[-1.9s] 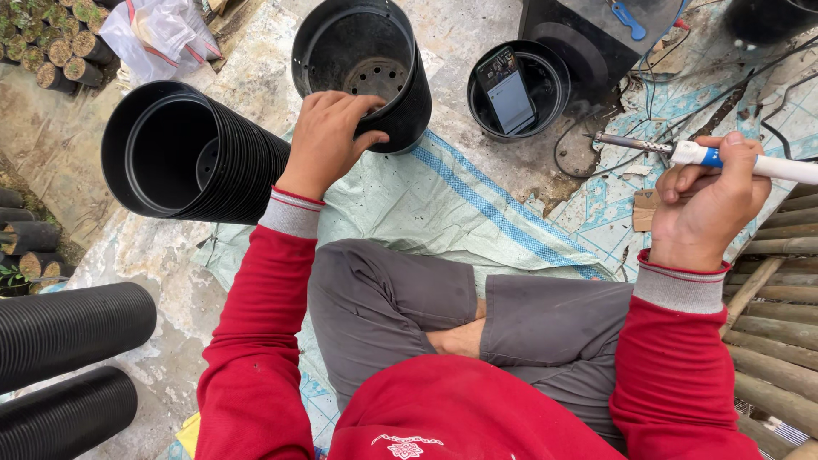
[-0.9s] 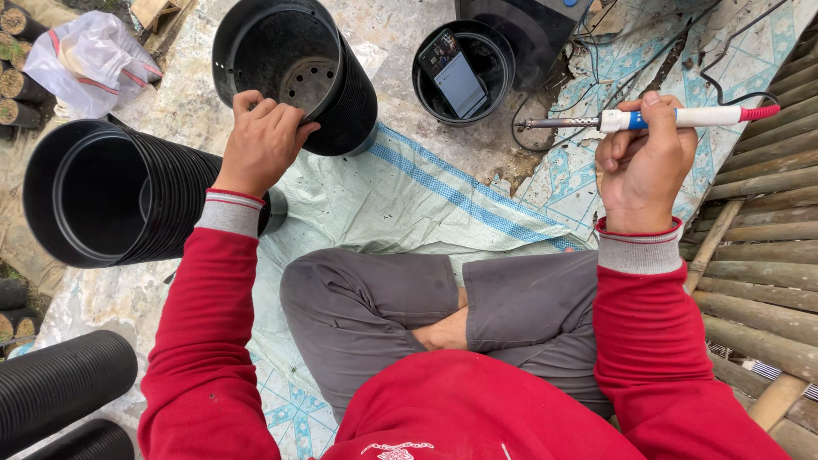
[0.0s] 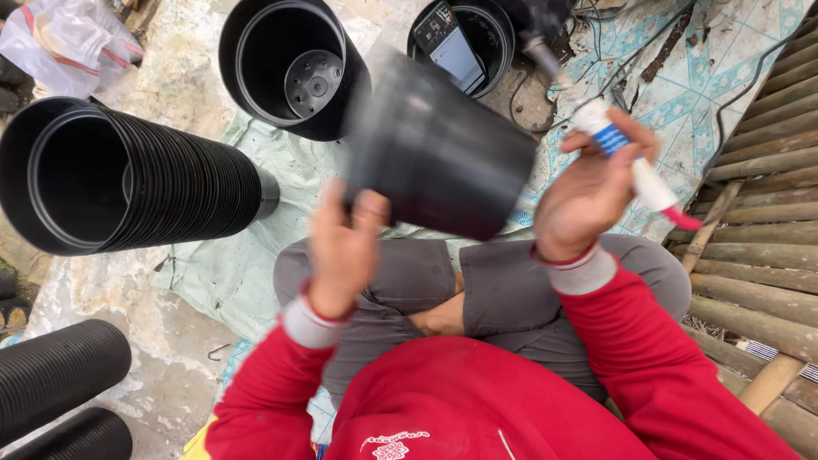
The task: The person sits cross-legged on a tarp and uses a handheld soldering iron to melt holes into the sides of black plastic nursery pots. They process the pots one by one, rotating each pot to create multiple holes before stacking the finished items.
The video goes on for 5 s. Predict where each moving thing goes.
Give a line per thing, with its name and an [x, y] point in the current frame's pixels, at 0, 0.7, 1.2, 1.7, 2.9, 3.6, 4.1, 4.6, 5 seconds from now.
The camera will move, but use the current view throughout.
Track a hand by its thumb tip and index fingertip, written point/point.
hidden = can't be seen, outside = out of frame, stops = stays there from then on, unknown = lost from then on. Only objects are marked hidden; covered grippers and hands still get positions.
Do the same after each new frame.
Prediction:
white and blue soldering iron: [613, 141] [519, 146] [533, 128] [553, 137] [505, 165] [498, 167] [484, 169] [480, 169] [534, 154]
dusty black plastic pot: [373, 134] [461, 199] [468, 180] [446, 151] stops
black plastic nursery pot: [450, 156] [472, 253] [469, 228] [447, 197] stops
left hand: [377, 195]/[356, 191] [463, 263]/[449, 211] [437, 183]/[427, 196] [426, 152]/[431, 148] [419, 148]/[432, 145] [422, 147]/[434, 145] [421, 147]/[433, 146] [420, 146]/[433, 146] [420, 147]/[424, 152]
right hand: [634, 148]/[612, 119] [507, 139]/[499, 133] [519, 117]/[513, 119] [536, 124]/[533, 129] [488, 154]/[486, 158] [480, 158]/[482, 161] [467, 162]/[473, 165] [460, 163]/[467, 167] [511, 139]/[509, 144]

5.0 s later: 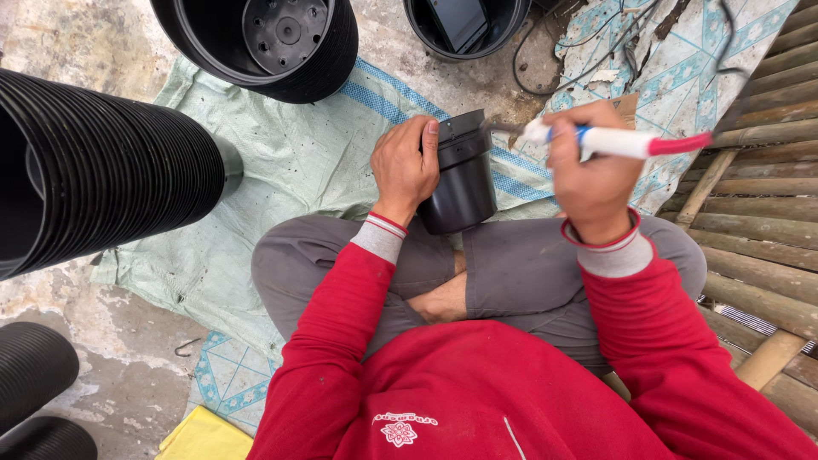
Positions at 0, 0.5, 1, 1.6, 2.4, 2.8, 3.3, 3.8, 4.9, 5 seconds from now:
white and blue soldering iron: [583, 138] [574, 88] [545, 108] [582, 141] [540, 158] [538, 159] [522, 160] [510, 158] [569, 100] [577, 104]
dusty black plastic pot: [458, 126] [480, 119] [488, 145] [456, 129] [451, 127] [453, 127] [451, 128] [449, 129] [479, 136] [484, 145]
black plastic nursery pot: [456, 183] [476, 202] [497, 205] [456, 185] [452, 183] [452, 183] [452, 183] [450, 184] [468, 216] [470, 214]
left hand: [432, 120]/[434, 125] [354, 136]/[408, 139] [477, 164]/[458, 165] [427, 123]/[415, 151] [431, 118]/[417, 148] [432, 118]/[418, 150] [430, 119]/[418, 149] [429, 121]/[416, 151] [363, 129]/[418, 118] [362, 143]/[418, 107]
right hand: [557, 118]/[551, 123] [598, 76]/[561, 76] [529, 99]/[527, 95] [557, 124]/[554, 130] [517, 142]/[520, 147] [517, 143]/[518, 149] [500, 145]/[503, 149] [487, 146]/[494, 151] [590, 87]/[562, 90] [587, 89]/[565, 96]

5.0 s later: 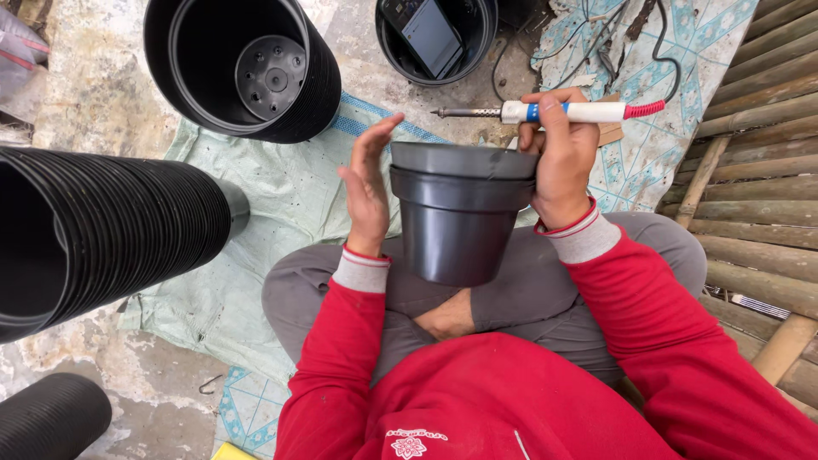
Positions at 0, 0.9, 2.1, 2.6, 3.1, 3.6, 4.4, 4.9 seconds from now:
white and blue soldering iron: [543, 112] [542, 151] [512, 168] [510, 169] [492, 169] [481, 170] [703, 61] [672, 59]
dusty black plastic pot: [463, 160] [435, 148] [432, 146] [433, 146] [433, 148] [434, 149] [319, 149] outside
black plastic nursery pot: [458, 225] [442, 202] [440, 200] [440, 199] [441, 201] [440, 203] [364, 269] outside
left hand: [345, 171]/[395, 132] [411, 144]/[406, 167] [411, 141]/[407, 165] [412, 141]/[407, 164] [411, 142]/[407, 166] [411, 143]/[406, 166] [217, 276]/[234, 234] outside
right hand: [549, 98]/[532, 106] [519, 136]/[519, 145] [492, 157]/[494, 159] [489, 157]/[492, 159] [468, 162]/[476, 164] [459, 167]/[471, 166] [743, 44]/[705, 59] [703, 37]/[672, 58]

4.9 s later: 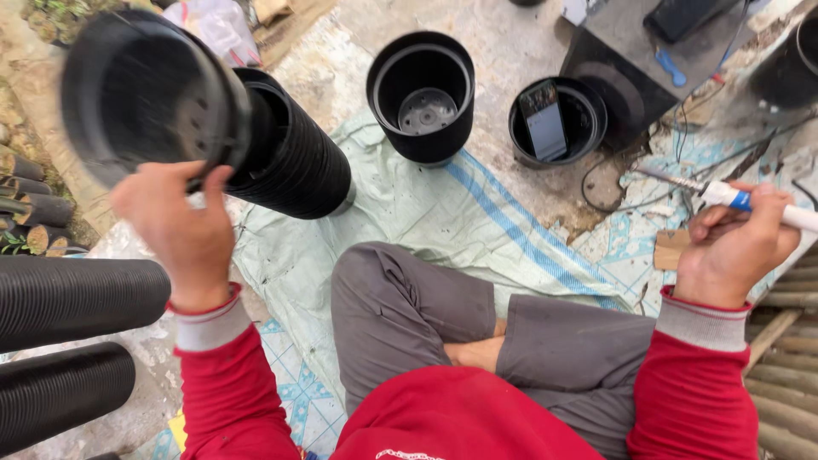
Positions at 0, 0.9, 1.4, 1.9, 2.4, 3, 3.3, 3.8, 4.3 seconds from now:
white and blue soldering iron: [741, 201] [739, 196] [730, 200] [729, 206] [725, 203] stops
dusty black plastic pot: [151, 102] [145, 89] [429, 69] [449, 84] [449, 84] [449, 84] [435, 78] [428, 73] [419, 53]
black plastic nursery pot: [421, 89] [421, 89] hidden hidden hidden hidden hidden hidden [453, 89]
left hand: [225, 177]/[199, 177] [269, 165]/[213, 196] [475, 125]/[445, 108] outside outside [554, 228]/[549, 195] [452, 133]/[440, 119] [440, 119]/[427, 121] [433, 104]/[420, 102]
right hand: [771, 192]/[742, 200] [762, 184]/[737, 193] [753, 183]/[730, 194] [744, 188]/[721, 202] [739, 186]/[719, 199] [745, 188]/[721, 198] [743, 185]/[721, 197] [740, 186]/[719, 198] [737, 184]/[714, 196]

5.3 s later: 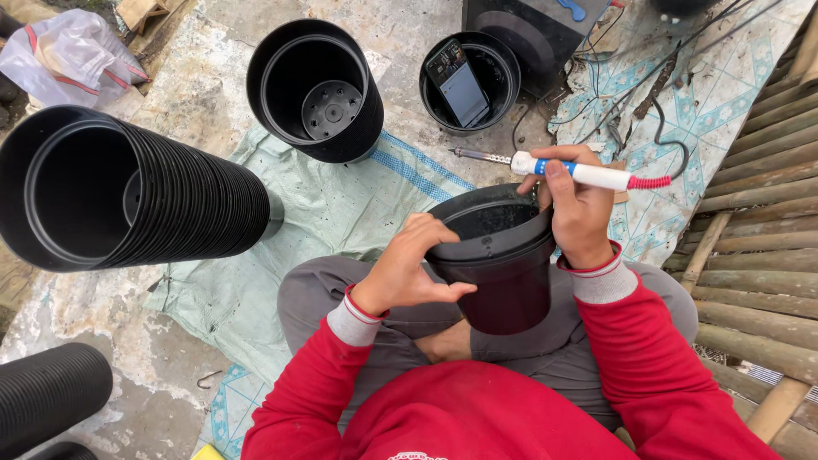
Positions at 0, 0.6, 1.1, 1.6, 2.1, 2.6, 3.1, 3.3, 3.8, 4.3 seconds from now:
white and blue soldering iron: [556, 169] [580, 155] [528, 198] [519, 200] [504, 204] [497, 204] [490, 204] [494, 206] [546, 156] [525, 173]
dusty black plastic pot: [491, 224] [461, 187] [446, 174] [442, 175] [444, 176] [448, 178] [448, 176] [447, 174] [465, 168] [469, 181]
black plastic nursery pot: [501, 284] [469, 239] [459, 224] [458, 223] [459, 224] [460, 226] [460, 225] [459, 224] [476, 244] [484, 244]
left hand: [473, 289]/[455, 245] [437, 182]/[429, 206] [432, 171]/[428, 197] [434, 170]/[429, 201] [437, 172]/[432, 200] [439, 172]/[432, 201] [439, 171]/[433, 200] [437, 170]/[432, 198] [400, 177]/[422, 183] [453, 214]/[456, 196]
right hand: [548, 160]/[538, 153] [567, 143]/[561, 148] [508, 185]/[510, 190] [500, 188]/[502, 192] [485, 192]/[495, 197] [476, 192]/[487, 197] [471, 192]/[481, 196] [481, 196]/[488, 199] [566, 144]/[539, 145] [513, 164]/[511, 165]

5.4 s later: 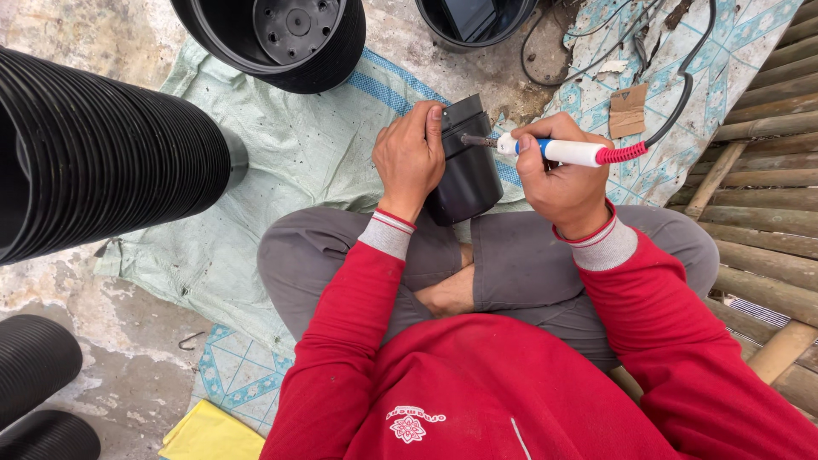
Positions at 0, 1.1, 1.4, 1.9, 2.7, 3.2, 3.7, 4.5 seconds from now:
white and blue soldering iron: [543, 148] [520, 147] [516, 146] [602, 132] [576, 89] [571, 92] [567, 135] [548, 144]
dusty black plastic pot: [459, 111] [459, 114] [459, 116] [458, 114] [492, 130] [486, 129] [466, 114] [466, 114]
black plastic nursery pot: [463, 171] [461, 173] [460, 175] [460, 171] [494, 194] [483, 187] [468, 173] [469, 172]
left hand: [437, 107]/[439, 109] [437, 108]/[438, 112] [437, 108]/[438, 114] [428, 108]/[435, 111] [431, 153]/[447, 102] [458, 128]/[446, 148] [440, 111]/[431, 134] [441, 109]/[431, 135]
right hand: [523, 135]/[523, 134] [497, 137]/[503, 139] [493, 137]/[500, 140] [570, 110]/[563, 110] [568, 75]/[557, 78] [554, 81]/[550, 80] [550, 122]/[546, 123] [531, 132]/[530, 133]

